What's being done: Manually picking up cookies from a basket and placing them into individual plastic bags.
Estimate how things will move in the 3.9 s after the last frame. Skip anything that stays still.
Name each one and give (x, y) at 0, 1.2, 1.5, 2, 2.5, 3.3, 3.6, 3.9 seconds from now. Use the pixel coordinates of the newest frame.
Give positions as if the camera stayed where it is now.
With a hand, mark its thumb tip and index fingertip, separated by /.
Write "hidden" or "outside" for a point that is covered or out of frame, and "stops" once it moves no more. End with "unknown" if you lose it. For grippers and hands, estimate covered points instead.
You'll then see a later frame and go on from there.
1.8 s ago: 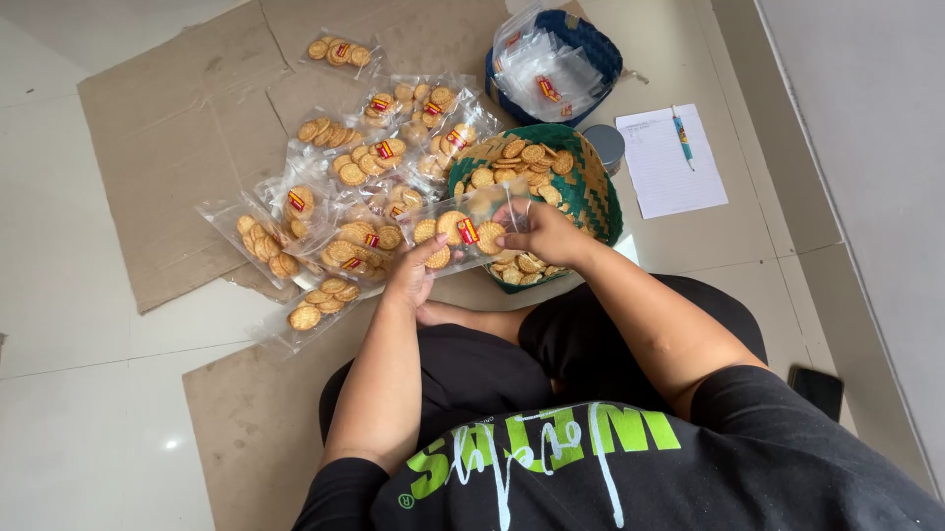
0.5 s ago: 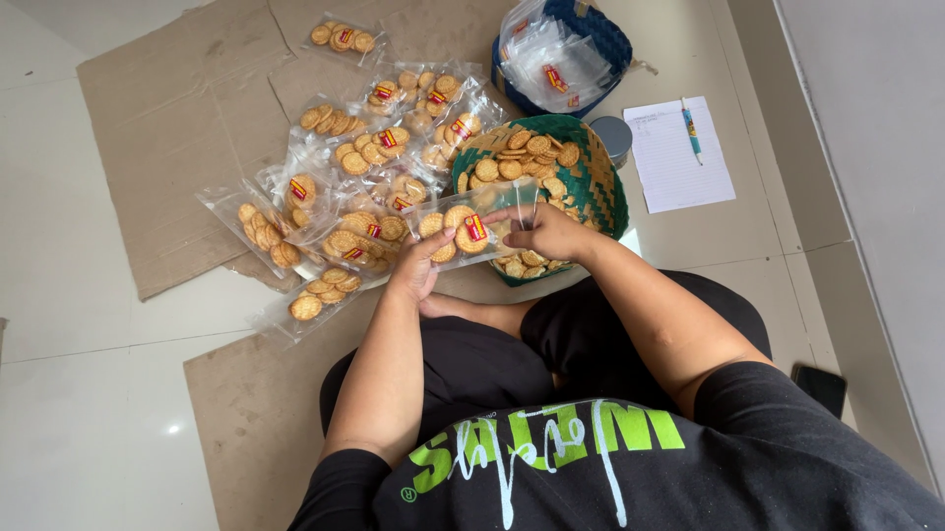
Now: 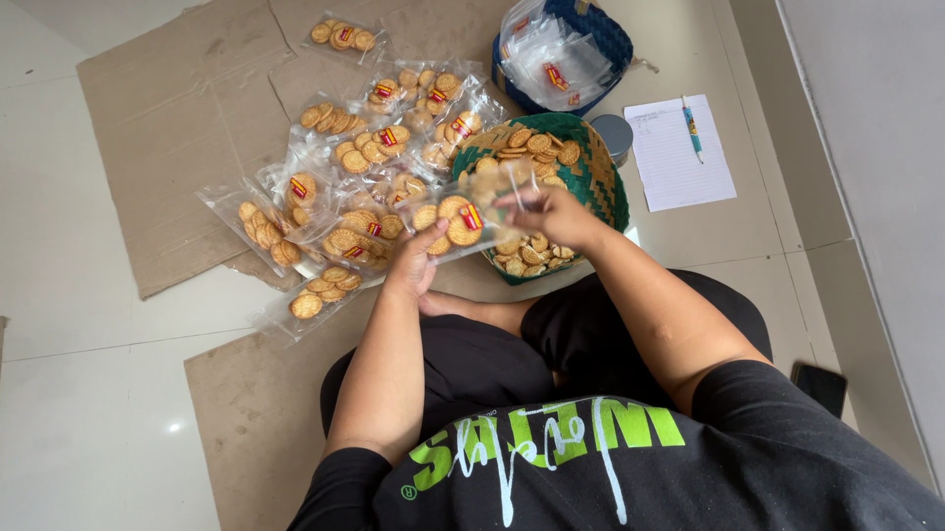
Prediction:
clear plastic cookie bag with red label: (467, 217) (420, 168) (423, 165) (425, 160) (432, 163) (426, 170) (430, 178) (440, 188)
round golden cookie: hidden hidden hidden hidden hidden (527, 117) (556, 138) (540, 167)
round golden cookie: hidden hidden hidden hidden hidden (530, 136) (559, 154) (531, 164)
left hand: (448, 223)/(440, 208) (388, 193)/(395, 189) (387, 191)/(395, 187) (389, 188)/(399, 184) (397, 189)/(407, 187) (394, 196)/(400, 194) (395, 199)/(400, 197) (405, 202)/(411, 201)
right hand: (510, 225)/(497, 208) (519, 225)/(518, 223) (521, 222)/(521, 218) (499, 203)/(499, 181) (472, 193)/(484, 176) (542, 113)/(541, 105) (569, 136)/(568, 120) (535, 171)/(539, 142)

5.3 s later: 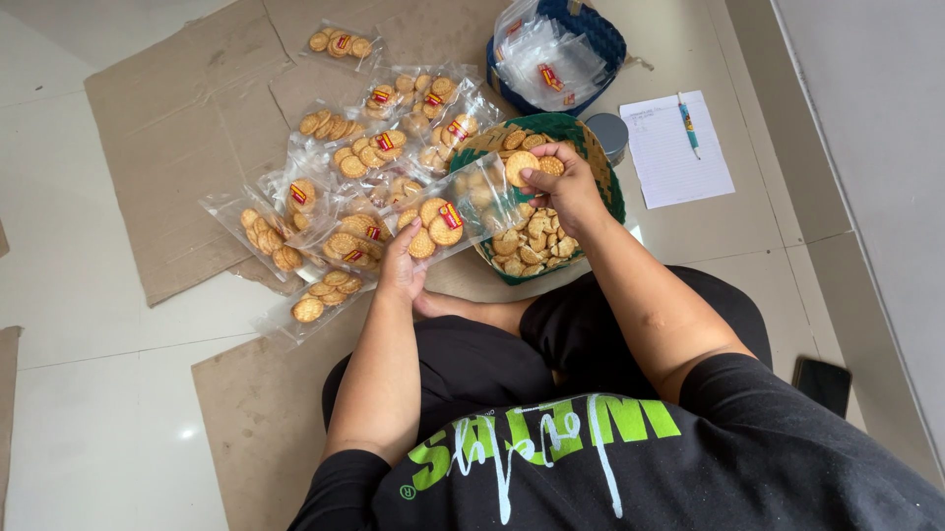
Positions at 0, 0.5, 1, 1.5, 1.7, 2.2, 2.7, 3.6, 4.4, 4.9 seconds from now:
round golden cookie: (521, 168) (522, 169) (518, 165) (512, 179) (507, 183) (486, 193) (483, 223) (481, 220) (487, 210) (474, 195)
left hand: (420, 218)/(422, 217) (417, 217)/(420, 216) (417, 217)/(420, 215) (427, 224)/(424, 218) (427, 222)/(424, 217) (418, 217)/(419, 215) (429, 222)/(426, 218) (435, 227)/(433, 222) (446, 230)/(444, 222) (433, 223)/(434, 221)
right hand: (524, 170)/(534, 151) (525, 176)/(531, 164) (523, 177)/(529, 161) (518, 185)/(525, 159) (515, 186)/(521, 172) (512, 201)/(512, 189) (504, 226)/(507, 218) (501, 224)/(498, 211) (511, 218)/(504, 199) (550, 175)/(557, 151)

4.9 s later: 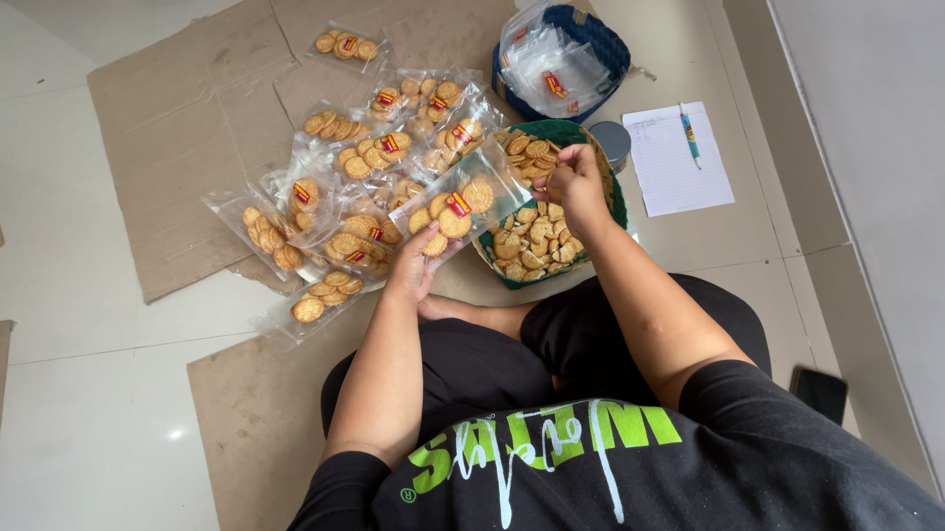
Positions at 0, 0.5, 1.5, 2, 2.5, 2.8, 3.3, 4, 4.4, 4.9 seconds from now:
clear plastic cookie bag with red label: (459, 201) (459, 203) (468, 215) (464, 218) (463, 215) (467, 216) (476, 217) (465, 214) stops
round golden cookie: (477, 196) (477, 197) (489, 215) (491, 225) (490, 222) (494, 224) (503, 222) (493, 219) hidden hidden
round golden cookie: (563, 167) (548, 161) (522, 176) (507, 211) (503, 206) (504, 210) (512, 207) (496, 204) (493, 207) (485, 202)
left hand: (437, 224)/(437, 221) (436, 226)/(436, 223) (440, 234)/(438, 224) (440, 232)/(435, 224) (439, 232)/(436, 225) (441, 233)/(436, 225) (462, 239)/(454, 224) (444, 230)/(439, 223) stops
right hand: (553, 177)/(561, 154) (543, 161)/(546, 140) (524, 179)/(537, 163) (504, 210)/(498, 195) (507, 202)/(510, 192) (510, 208)/(516, 194) (508, 206)/(510, 187) (505, 216)/(509, 192) (503, 222)/(513, 205) (506, 222)/(501, 196)

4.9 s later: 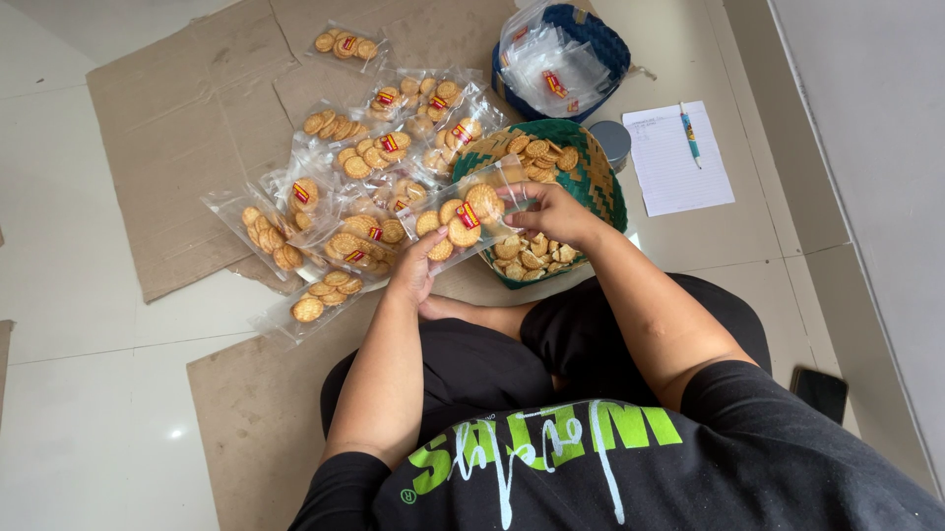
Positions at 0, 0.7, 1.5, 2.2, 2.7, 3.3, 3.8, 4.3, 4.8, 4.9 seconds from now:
clear plastic cookie bag with red label: (465, 214) (472, 214) (474, 215) (474, 215) (488, 209) (494, 241) (497, 267) (511, 273) stops
round golden cookie: (484, 202) (492, 204) (486, 203) (489, 204) (497, 198) (492, 236) (487, 255) (498, 262) stops
left hand: (445, 231)/(441, 224) (455, 234)/(450, 223) (457, 234)/(453, 225) (456, 234)/(452, 225) (473, 246)/(472, 237) (493, 294)/(472, 293) (473, 230)/(473, 227) (484, 237)/(486, 239) (491, 243)/(489, 235) (491, 242)/(488, 235)
right hand: (505, 222)/(500, 196) (502, 216)/(508, 193) (509, 212)/(507, 195) (508, 213)/(511, 202) (517, 190)/(535, 156) (507, 216)/(508, 205) (499, 221)/(516, 178) (496, 229)/(501, 203) (492, 228)/(499, 195) (481, 242)/(490, 198)

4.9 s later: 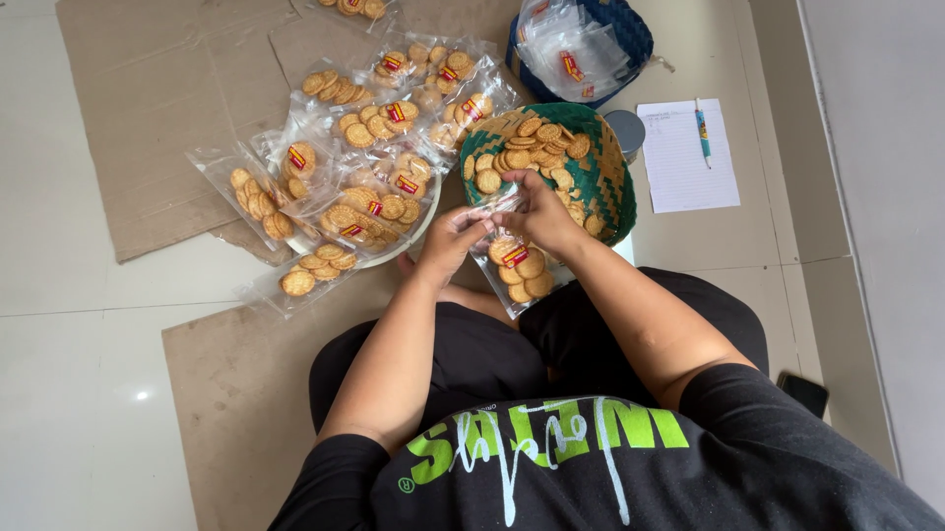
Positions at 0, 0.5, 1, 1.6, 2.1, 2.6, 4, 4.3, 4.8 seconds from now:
clear plastic cookie bag with red label: (515, 257) (510, 254) (510, 248) (509, 252) (502, 249) (509, 250) (440, 61) stops
left hand: (494, 225)/(491, 217) (481, 216)/(480, 219) (477, 215)/(477, 215) (486, 220)/(478, 226) (477, 209)/(475, 213) (482, 218)/(477, 222) (506, 222)/(511, 213) stops
right hand: (485, 224)/(496, 178) (500, 207)/(509, 169) (504, 197)/(510, 176) (493, 214)/(503, 208) (494, 207)/(506, 210) (501, 211)/(506, 211) (491, 76)/(489, 80) (546, 44)/(558, 18) (551, 64)/(561, 65)

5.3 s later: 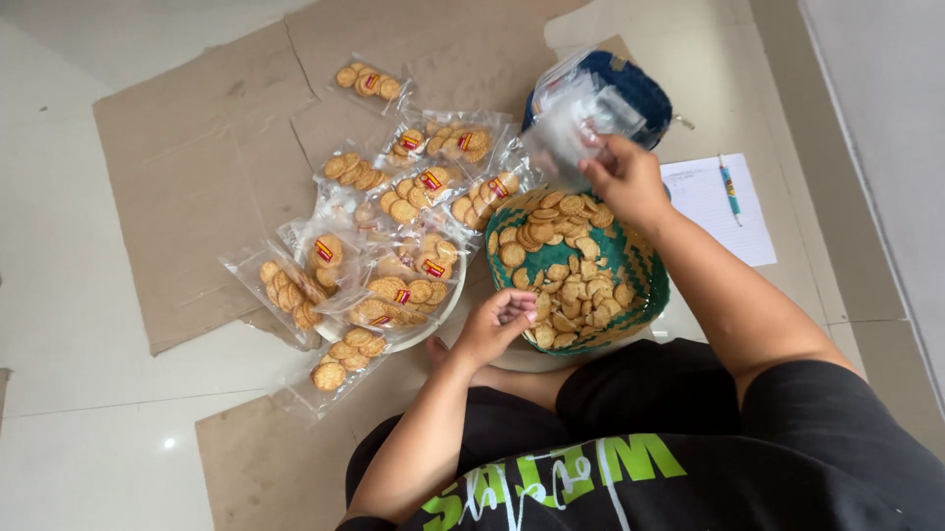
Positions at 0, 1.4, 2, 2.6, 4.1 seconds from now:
clear plastic bag with red label: (573, 142) (512, 338) (509, 346) (521, 340) (493, 327)
left hand: (537, 317)/(536, 299) (503, 326)/(543, 305) (510, 317)/(536, 299) (528, 325)/(537, 298) (463, 291)/(514, 294)
right hand: (585, 167)/(590, 147) (530, 330)/(532, 304) (526, 348)/(533, 323) (549, 359)/(554, 346) (537, 236)/(541, 224)

